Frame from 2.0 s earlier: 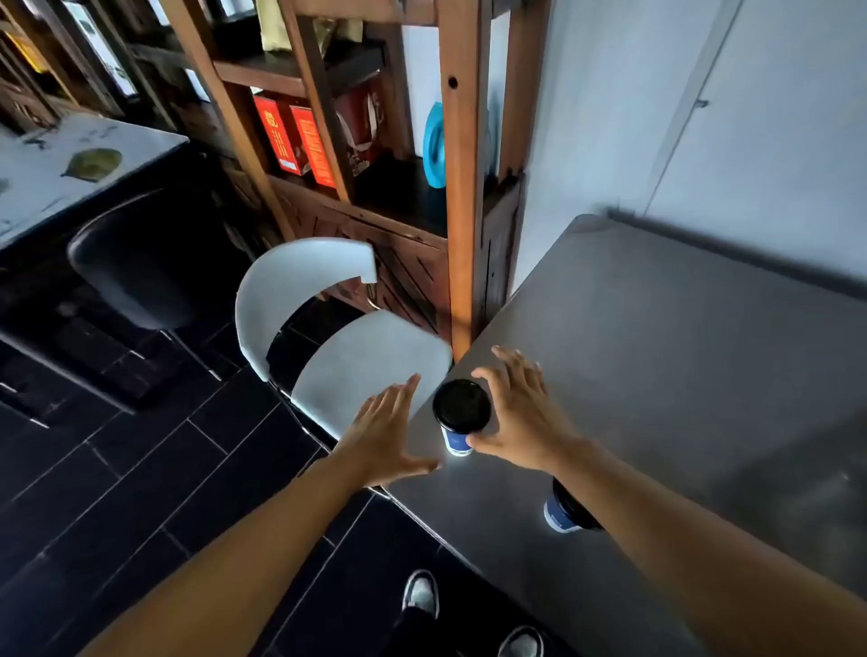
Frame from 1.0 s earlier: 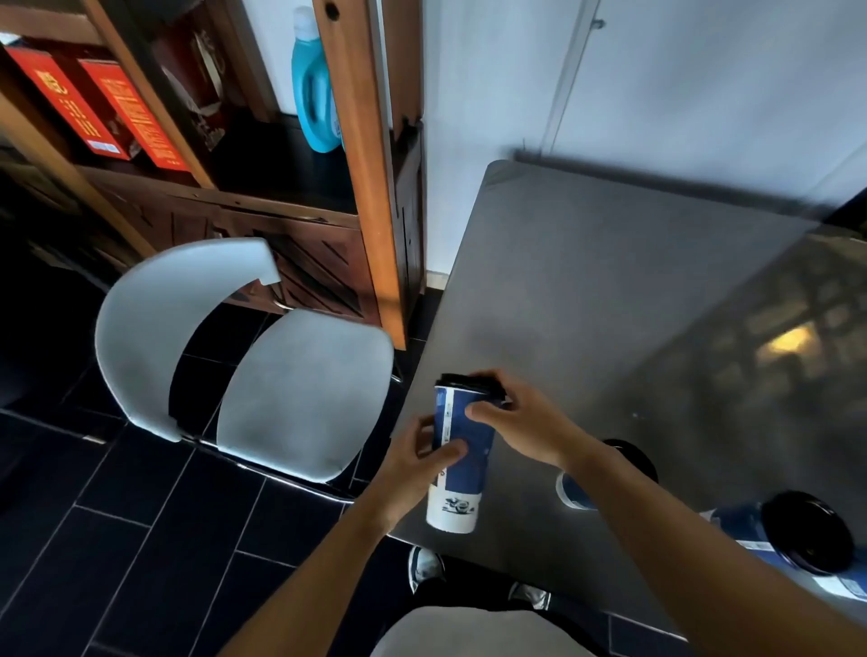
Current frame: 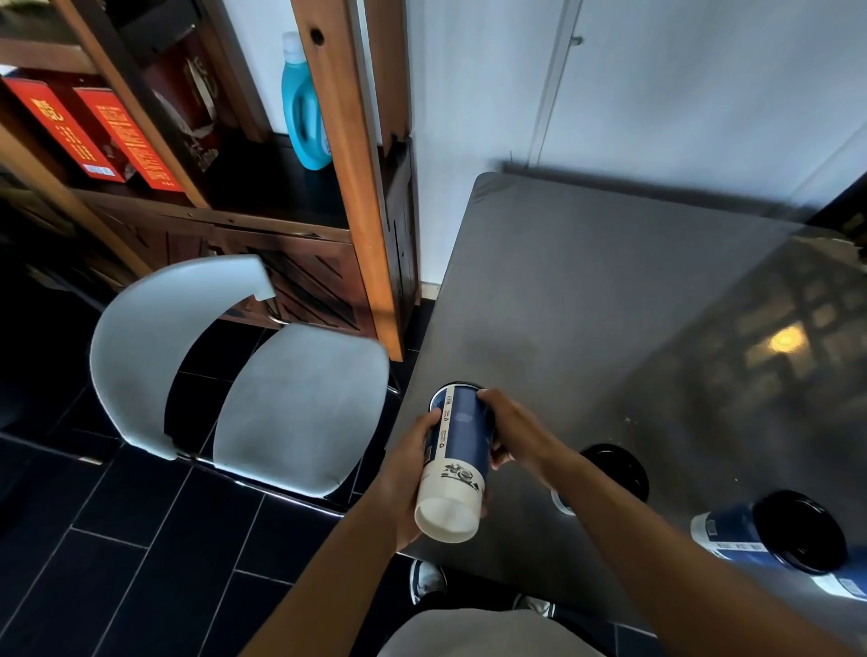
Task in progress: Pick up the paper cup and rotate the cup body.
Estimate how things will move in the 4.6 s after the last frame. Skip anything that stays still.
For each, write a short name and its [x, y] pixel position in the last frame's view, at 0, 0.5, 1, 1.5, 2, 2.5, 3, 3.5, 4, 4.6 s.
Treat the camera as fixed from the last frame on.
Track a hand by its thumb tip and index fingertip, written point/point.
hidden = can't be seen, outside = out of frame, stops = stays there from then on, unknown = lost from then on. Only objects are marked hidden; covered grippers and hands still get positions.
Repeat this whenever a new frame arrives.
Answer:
blue and white paper cup with black lid: [455, 461] [459, 465] [467, 475] [482, 480] [473, 454] [482, 453] [497, 440] [506, 435] [497, 429] [498, 433]
left hand: [451, 412]/[478, 441] [478, 431]/[477, 438] [483, 522]/[465, 444] [502, 519]/[480, 436] [467, 393]/[488, 415] [471, 400]/[488, 417] [490, 401]/[484, 407] [491, 395]/[503, 415] [486, 382]/[497, 413] [480, 382]/[491, 422]
right hand: [481, 389]/[471, 421] [477, 396]/[470, 414] [461, 403]/[447, 423] [477, 412]/[465, 433] [491, 378]/[479, 383] [498, 386]/[477, 402] [516, 374]/[487, 395] [522, 370]/[493, 395] [526, 367]/[503, 385] [516, 366]/[495, 389]

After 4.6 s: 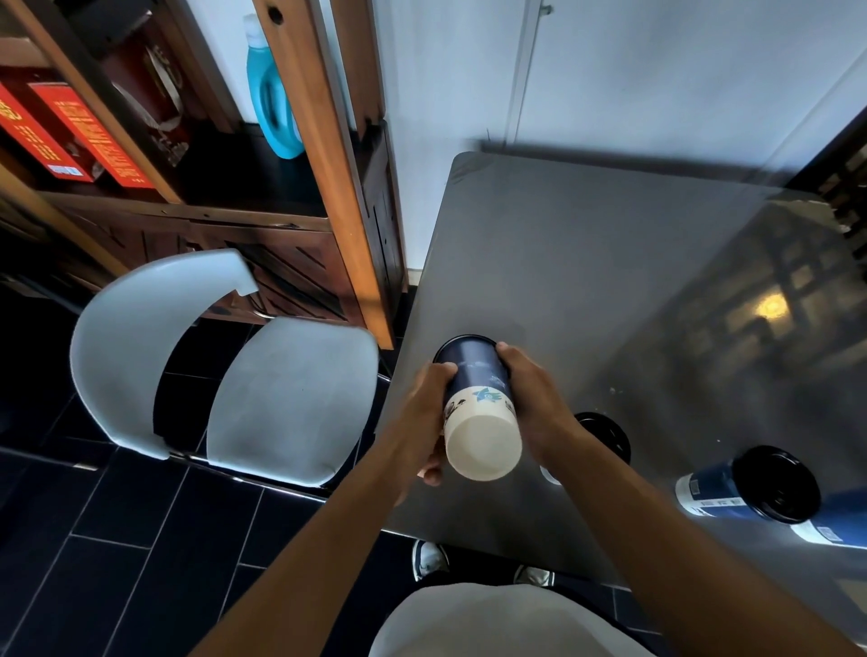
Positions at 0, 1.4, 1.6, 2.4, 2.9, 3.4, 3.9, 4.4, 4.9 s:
blue and white paper cup with black lid: [478, 406] [473, 398] [472, 398] [465, 396] [473, 400] [459, 403] [468, 404] [462, 401] [469, 398]
left hand: [456, 356]/[472, 397] [457, 360]/[477, 387] [450, 363]/[478, 388] [448, 362]/[474, 389] [450, 363]/[457, 369] [449, 373]/[475, 388] [446, 368]/[464, 386] [451, 370]/[473, 390] [457, 355]/[475, 376]
right hand: [493, 339]/[475, 364] [493, 333]/[474, 349] [491, 328]/[475, 346] [485, 338]/[471, 353] [480, 333]/[466, 350] [483, 339]/[469, 349] [483, 333]/[469, 344] [490, 334]/[470, 349] [494, 322]/[473, 342]

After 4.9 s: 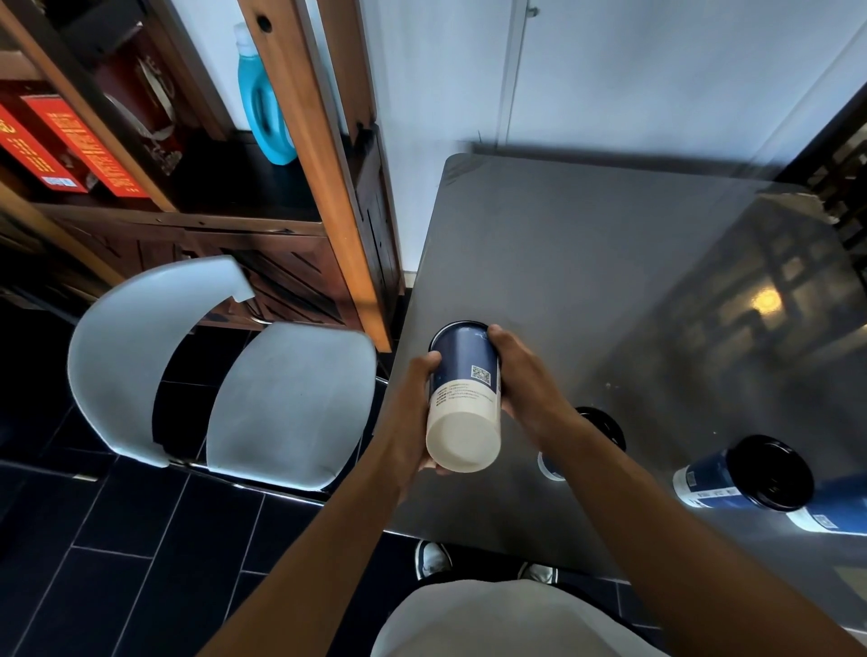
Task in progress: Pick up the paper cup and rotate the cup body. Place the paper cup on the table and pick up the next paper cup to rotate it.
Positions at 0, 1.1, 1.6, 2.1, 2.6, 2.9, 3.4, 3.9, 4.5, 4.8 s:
blue and white paper cup with black lid: [463, 396] [460, 405] [455, 395] [451, 397] [442, 397] [417, 408] [412, 418] stops
blue and white paper cup with black lid: [587, 440] [587, 440] [587, 440] [587, 440] [587, 440] [587, 440] [587, 440] [587, 440] [587, 440] [609, 470]
left hand: [450, 353]/[469, 374] [447, 367]/[474, 379] [440, 362]/[474, 374] [427, 387]/[437, 388] [439, 441]/[425, 399] [419, 440]/[400, 397] [418, 449]/[394, 412] [406, 489]/[396, 475] [564, 496]/[538, 416] [620, 500]/[591, 449]
right hand: [486, 320]/[466, 341] [484, 325]/[472, 340] [487, 333]/[472, 348] [453, 382]/[461, 376] [438, 444]/[451, 397] [412, 440]/[430, 396] [407, 445]/[414, 404] [451, 485]/[467, 439] [620, 497]/[635, 431] [632, 488]/[626, 422]

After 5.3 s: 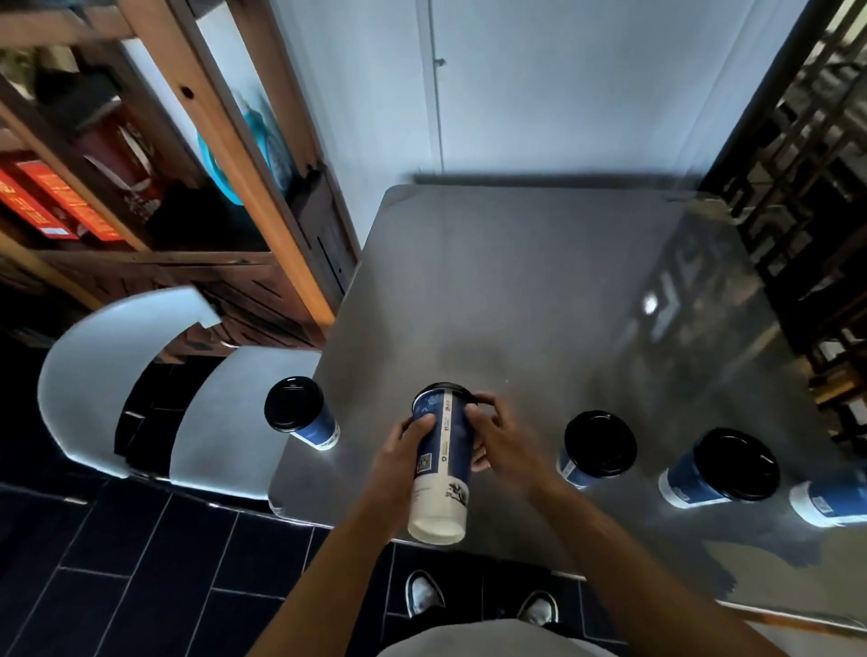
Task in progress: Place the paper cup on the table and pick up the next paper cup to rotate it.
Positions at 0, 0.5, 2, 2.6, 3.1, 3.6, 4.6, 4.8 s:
blue and white paper cup with black lid: [440, 462] [430, 463] [444, 463] [447, 460] [454, 410] [466, 414] [457, 392] [460, 392]
left hand: [442, 417]/[439, 427] [448, 439]/[434, 392] [477, 481]/[456, 431] [486, 462]/[462, 420] [437, 355]/[475, 377] [441, 358]/[443, 364] [436, 360]/[469, 377] [439, 350]/[459, 373]
right hand: [468, 408]/[465, 403] [481, 365]/[475, 406] [453, 385]/[436, 399] [457, 357]/[437, 377] [475, 355]/[458, 360] [472, 352]/[460, 370] [480, 354]/[463, 355] [479, 351]/[462, 353]

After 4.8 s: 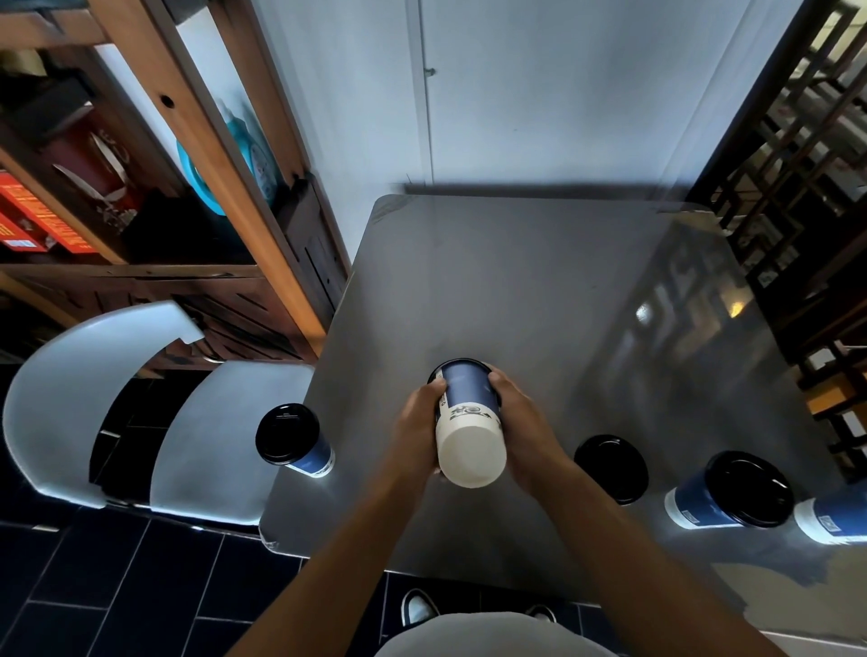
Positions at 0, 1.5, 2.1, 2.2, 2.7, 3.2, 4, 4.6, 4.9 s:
blue and white paper cup with black lid: [467, 421] [452, 418] [457, 436] [456, 431] stops
left hand: [446, 379]/[468, 403] [429, 389]/[467, 404] [445, 391]/[468, 409] [445, 392]/[473, 409] [439, 397]/[483, 412] [436, 392]/[465, 409] [429, 394]/[466, 411] [424, 378]/[468, 403] [433, 396]/[460, 409]

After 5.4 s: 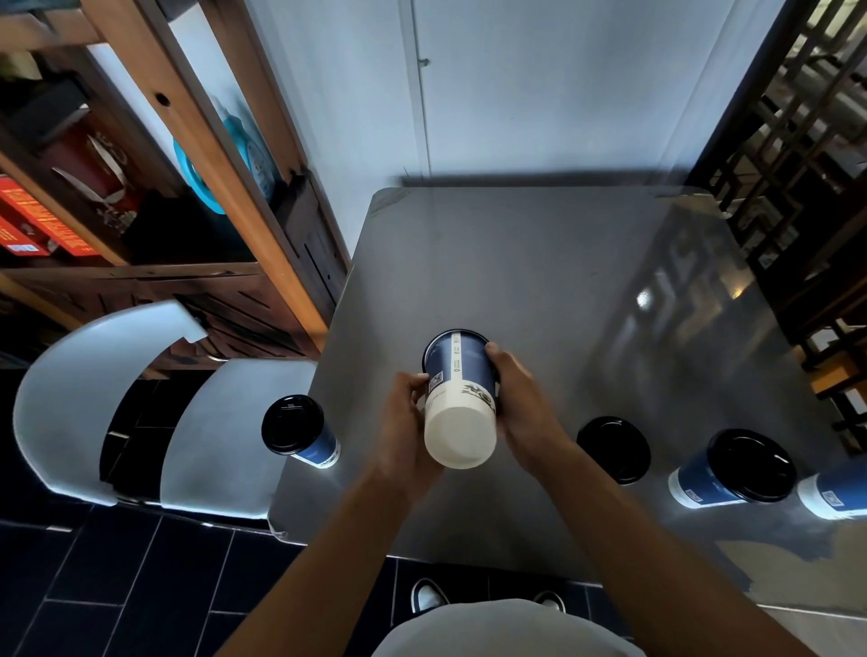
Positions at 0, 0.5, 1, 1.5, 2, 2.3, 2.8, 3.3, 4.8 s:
blue and white paper cup with black lid: [459, 397] [451, 407] [452, 417] [433, 421] [413, 440] stops
blue and white paper cup with black lid: [611, 451] [611, 451] [611, 451] [611, 451] [611, 451] [611, 451] [611, 451] [611, 451] [624, 485]
left hand: [429, 380]/[459, 384] [440, 375]/[468, 390] [440, 418]/[426, 390] [426, 458]/[413, 427] [405, 470]/[391, 443] [406, 470]/[398, 443] [410, 529]/[413, 519] [533, 514]/[535, 460] [681, 452]/[644, 462]
right hand: [483, 341]/[463, 356] [477, 351]/[466, 363] [461, 432]/[462, 402] [445, 454]/[449, 418] [429, 469]/[426, 425] [433, 470]/[428, 428] [498, 517]/[509, 473] [610, 520]/[650, 475] [661, 428]/[620, 424]

